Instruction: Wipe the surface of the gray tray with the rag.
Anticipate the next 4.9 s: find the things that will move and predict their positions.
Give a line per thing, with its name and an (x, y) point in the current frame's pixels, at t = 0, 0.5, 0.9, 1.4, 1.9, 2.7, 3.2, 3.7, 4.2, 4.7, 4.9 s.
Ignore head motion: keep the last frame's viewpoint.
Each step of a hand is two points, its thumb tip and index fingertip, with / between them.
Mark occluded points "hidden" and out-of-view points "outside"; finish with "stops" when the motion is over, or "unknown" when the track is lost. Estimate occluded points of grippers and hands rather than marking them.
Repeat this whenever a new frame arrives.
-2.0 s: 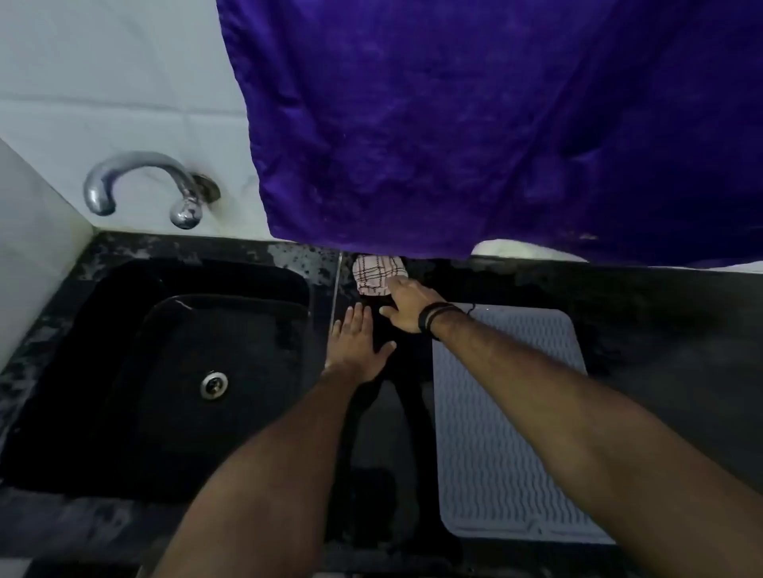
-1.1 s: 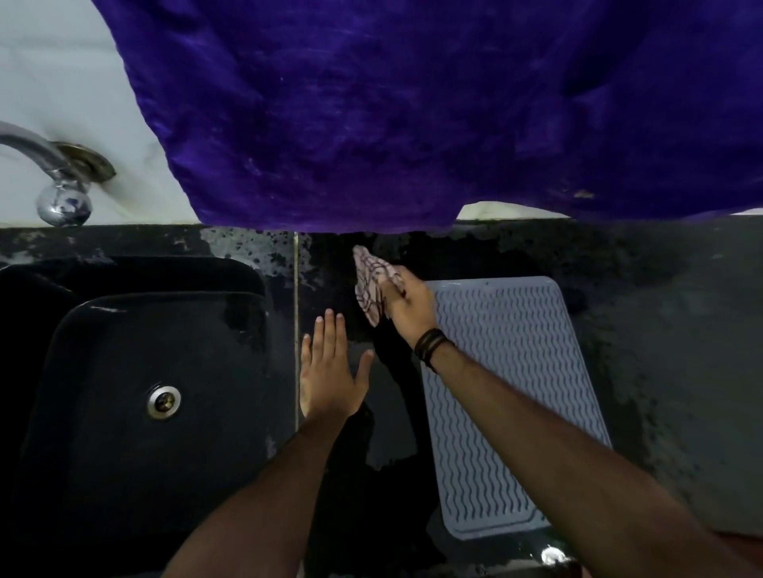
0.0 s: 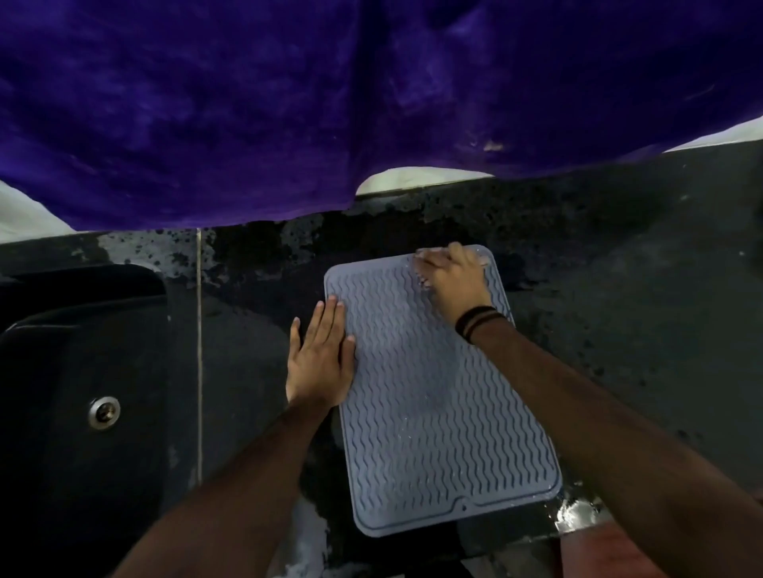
checkered rag: (446, 263) (395, 273) (478, 262) (442, 273) (384, 280) (387, 280) (480, 266) (479, 269) (383, 286) (451, 259) (376, 281)
right hand: (439, 284)/(421, 259) (381, 287)/(367, 264) (463, 271)/(459, 257) (427, 282)/(416, 261) (373, 294)/(367, 277) (376, 294)/(363, 271) (467, 268)/(455, 255) (473, 279)/(458, 263) (376, 293)/(359, 271) (449, 269)/(434, 259) (370, 284)/(353, 268)

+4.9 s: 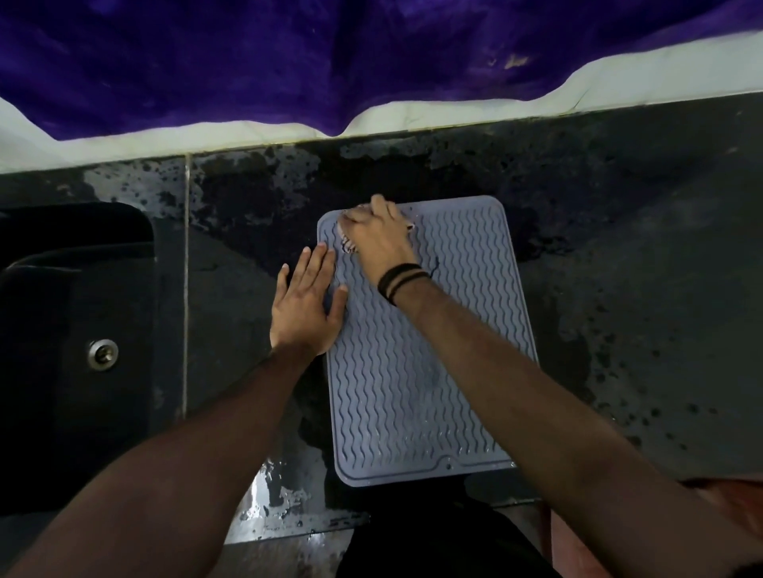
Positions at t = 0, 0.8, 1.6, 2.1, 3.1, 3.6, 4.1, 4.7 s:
checkered rag: (371, 228) (367, 226) (399, 227) (450, 207) (367, 222) (410, 194) (518, 215) (427, 215)
right hand: (364, 231)/(347, 214) (359, 232)/(346, 217) (390, 237)/(374, 218) (448, 226)/(436, 217) (363, 236)/(347, 218) (408, 218)/(390, 194) (517, 232)/(508, 211) (420, 234)/(409, 215)

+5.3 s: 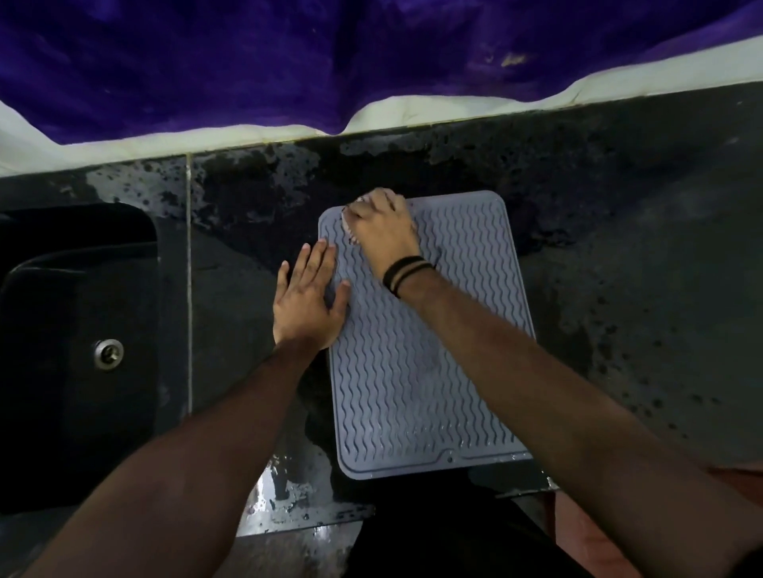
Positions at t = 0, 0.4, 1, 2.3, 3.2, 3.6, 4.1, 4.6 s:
checkered rag: (371, 216) (513, 206) (435, 208) (343, 219) (384, 217) (493, 203) (438, 212) (354, 206)
right hand: (366, 232)/(354, 212) (519, 218)/(508, 204) (434, 227)/(422, 204) (338, 235)/(325, 222) (382, 230)/(369, 211) (499, 212)/(486, 194) (432, 230)/(423, 209) (356, 225)/(342, 208)

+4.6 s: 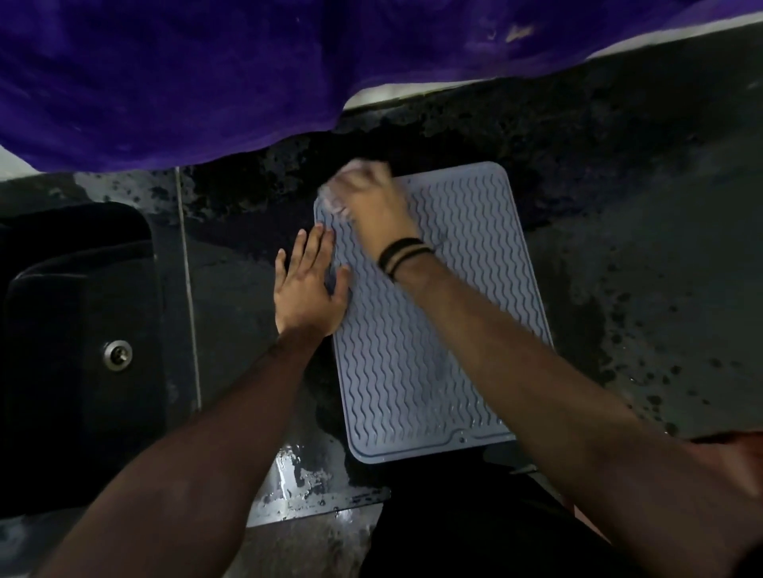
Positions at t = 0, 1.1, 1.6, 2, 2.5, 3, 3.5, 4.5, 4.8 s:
checkered rag: (348, 187) (470, 185) (335, 206) (498, 182) (366, 199) (411, 180) (485, 184) (457, 173) (343, 203)
right hand: (352, 207)/(336, 191) (471, 199)/(457, 179) (338, 221)/(320, 205) (500, 198)/(488, 179) (373, 213)/(348, 194) (416, 206)/(397, 181) (483, 195)/(472, 181) (456, 190)/(446, 164) (344, 217)/(330, 204)

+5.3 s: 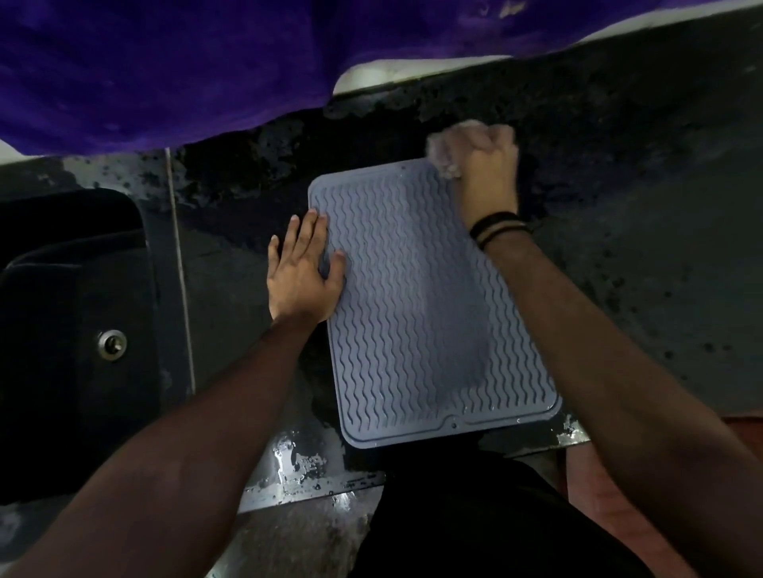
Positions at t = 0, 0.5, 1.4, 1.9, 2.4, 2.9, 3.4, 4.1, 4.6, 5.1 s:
checkered rag: (458, 149) (450, 181) (488, 182) (383, 210) (409, 176) (493, 164) (389, 212) (367, 224) (390, 182) (380, 302)
left hand: (335, 252)/(319, 215) (334, 252)/(319, 216) (321, 248)/(316, 215) stops
right hand: (463, 168)/(448, 145) (453, 191)/(439, 174) (498, 201)/(480, 169) (389, 225)/(366, 208) (415, 191)/(400, 167) (510, 177)/(489, 149) (399, 226)/(378, 203) (371, 236)/(359, 212) (401, 202)/(392, 175) (388, 327)/(374, 297)

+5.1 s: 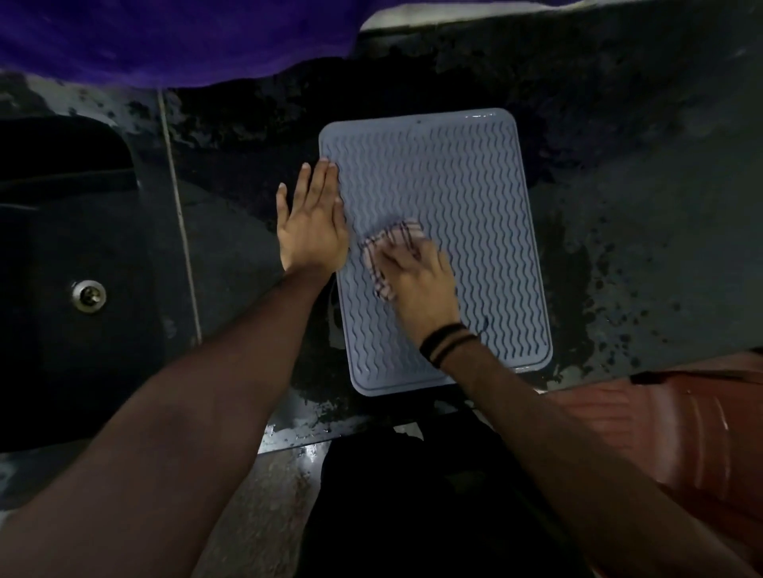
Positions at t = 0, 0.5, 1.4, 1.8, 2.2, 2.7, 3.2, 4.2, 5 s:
checkered rag: (395, 256) (338, 148) (348, 175) (386, 344) (381, 294) (393, 388) (383, 330) (432, 389) (449, 358)
left hand: (333, 200)/(327, 166) (320, 177)/(322, 158) (322, 185)/(322, 144) (323, 179)/(323, 145) (329, 205)/(324, 166) (336, 245)/(334, 211) (344, 283)/(339, 246) (366, 277)/(360, 240) (386, 277)/(362, 242)
right hand: (402, 280)/(388, 251) (348, 159)/(344, 142) (349, 183)/(343, 166) (396, 364)/(375, 328) (388, 322)/(375, 279) (398, 411)/(380, 377) (383, 358)/(374, 317) (441, 409)/(423, 372) (457, 377)/(442, 340)

